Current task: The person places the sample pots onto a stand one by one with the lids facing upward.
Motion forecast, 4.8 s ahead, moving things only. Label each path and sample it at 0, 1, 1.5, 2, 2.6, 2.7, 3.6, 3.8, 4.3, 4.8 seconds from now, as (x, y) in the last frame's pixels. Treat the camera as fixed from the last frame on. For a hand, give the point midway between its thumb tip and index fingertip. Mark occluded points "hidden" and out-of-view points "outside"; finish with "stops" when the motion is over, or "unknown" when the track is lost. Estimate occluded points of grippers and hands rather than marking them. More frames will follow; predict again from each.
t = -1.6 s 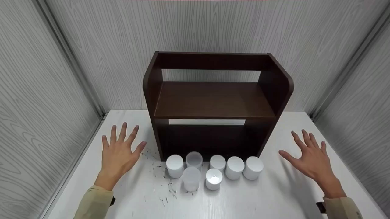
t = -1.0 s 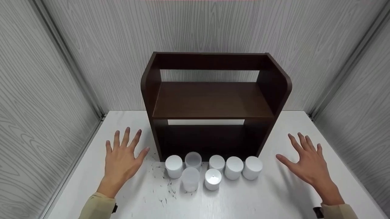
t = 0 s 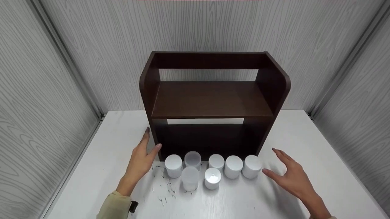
left hand: (151, 134) (155, 128) stops
right hand: (265, 156) (257, 158) (256, 158) (255, 159) stops

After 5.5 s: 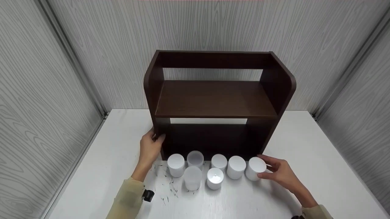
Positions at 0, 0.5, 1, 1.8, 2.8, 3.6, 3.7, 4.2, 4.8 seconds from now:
white lidded sample pot: (256, 168) (256, 168) (257, 169) (261, 161) (247, 150) (234, 128) (232, 124) (217, 105) (195, 91)
right hand: (255, 161) (255, 162) (256, 162) (260, 154) (246, 142) (234, 120) (232, 116) (216, 97) (193, 80)

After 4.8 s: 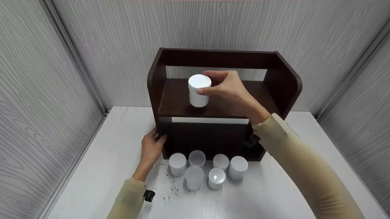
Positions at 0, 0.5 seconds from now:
white lidded sample pot: (199, 90) (191, 84)
right hand: (197, 80) (188, 72)

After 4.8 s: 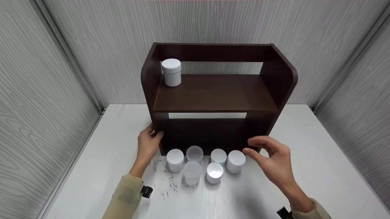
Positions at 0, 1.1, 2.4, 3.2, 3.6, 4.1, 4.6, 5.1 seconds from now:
right hand: (244, 143) (245, 154) (237, 155) stops

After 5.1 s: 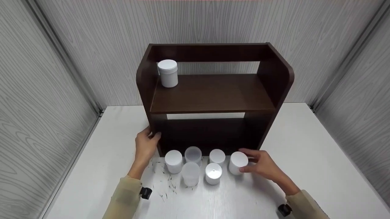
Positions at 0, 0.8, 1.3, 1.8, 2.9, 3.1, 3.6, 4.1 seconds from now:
white lidded sample pot: (238, 163) (239, 163) (239, 163) (240, 161) (237, 154) (236, 151) (233, 143) (227, 129)
right hand: (237, 157) (237, 156) (238, 156) (239, 155) (236, 147) (235, 144) (232, 135) (226, 122)

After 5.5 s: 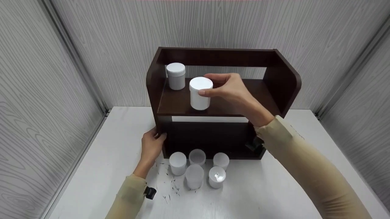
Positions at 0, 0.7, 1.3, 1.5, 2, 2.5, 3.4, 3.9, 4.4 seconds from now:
white lidded sample pot: (200, 93) (186, 89) (181, 88) (179, 88) (177, 89) stops
right hand: (199, 82) (183, 77) (177, 77) (176, 77) (174, 78) (174, 79) (176, 79) (194, 91) (215, 128)

